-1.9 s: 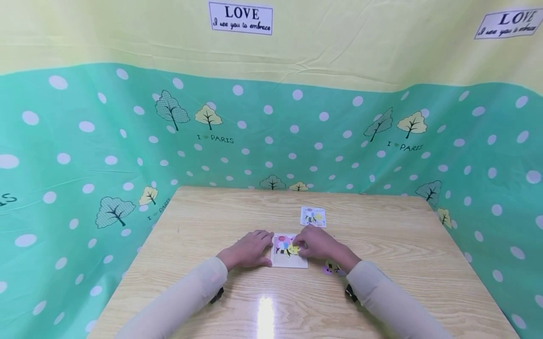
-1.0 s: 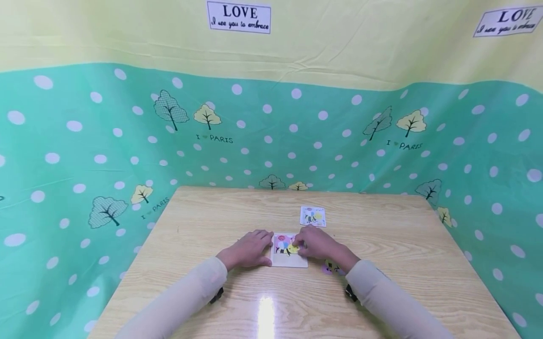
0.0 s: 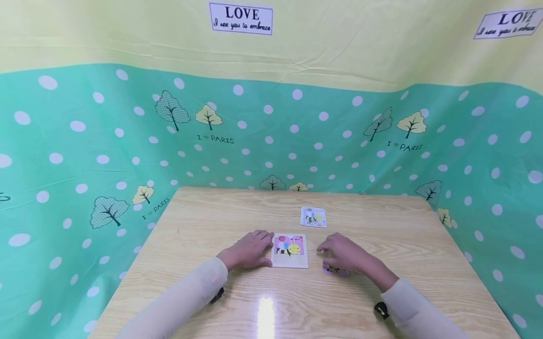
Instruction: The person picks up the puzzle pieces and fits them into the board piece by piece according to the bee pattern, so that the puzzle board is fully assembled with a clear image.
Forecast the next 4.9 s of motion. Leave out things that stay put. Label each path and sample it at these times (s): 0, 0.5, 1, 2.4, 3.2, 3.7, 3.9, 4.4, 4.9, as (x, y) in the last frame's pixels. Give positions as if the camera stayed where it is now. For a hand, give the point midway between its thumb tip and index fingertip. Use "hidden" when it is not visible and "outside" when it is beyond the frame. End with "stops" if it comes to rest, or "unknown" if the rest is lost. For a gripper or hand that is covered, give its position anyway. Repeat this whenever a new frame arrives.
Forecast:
pink puzzle piece with bee tail: (329, 268) (329, 267) (329, 267) (297, 258) (282, 257) stops
right hand: (319, 260) (325, 269) (324, 269) (290, 263) (278, 262) (276, 263) (277, 263) (276, 262) (282, 253)

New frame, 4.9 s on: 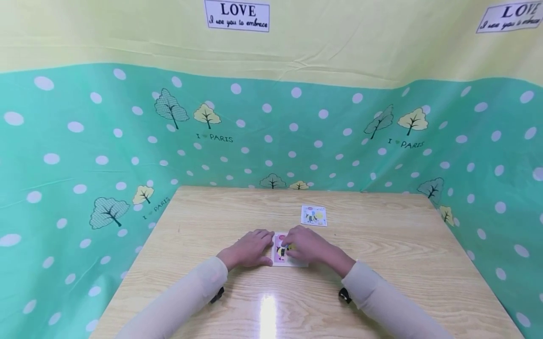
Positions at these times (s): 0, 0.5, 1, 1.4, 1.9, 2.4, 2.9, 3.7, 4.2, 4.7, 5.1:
pink puzzle piece with bee stripes: hidden (343, 269) (343, 269) (343, 269) (343, 268) (343, 268) (341, 266) (325, 261) (310, 258) (299, 257) (293, 256)
right hand: (281, 253) (293, 251) (311, 251) (326, 256) (337, 268) (340, 270) (337, 268) (319, 263) (306, 260) (296, 259) (289, 261)

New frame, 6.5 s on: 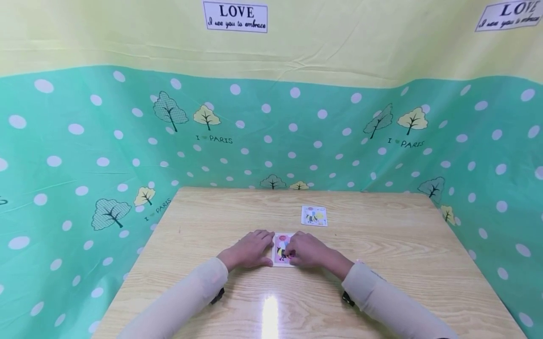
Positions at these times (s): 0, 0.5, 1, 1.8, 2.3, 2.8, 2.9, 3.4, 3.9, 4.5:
pink puzzle piece with orange spot: hidden hidden hidden hidden (360, 266) (360, 268) (360, 268) (357, 266) (339, 261) (320, 259)
right hand: (285, 262) (291, 258) (309, 258) (337, 259) (351, 266) (356, 271) (356, 271) (352, 269) (334, 263) (316, 261)

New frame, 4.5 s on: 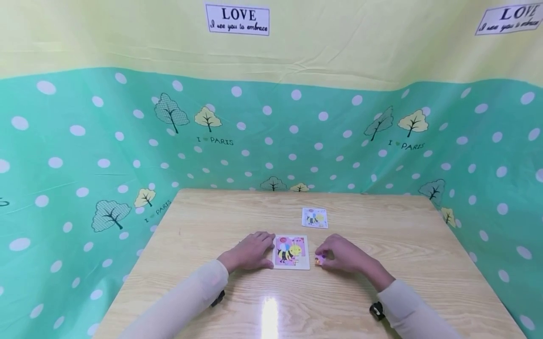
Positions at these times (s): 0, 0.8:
pink puzzle piece with orange spot: (321, 261) (300, 261)
right hand: (317, 262) (297, 263)

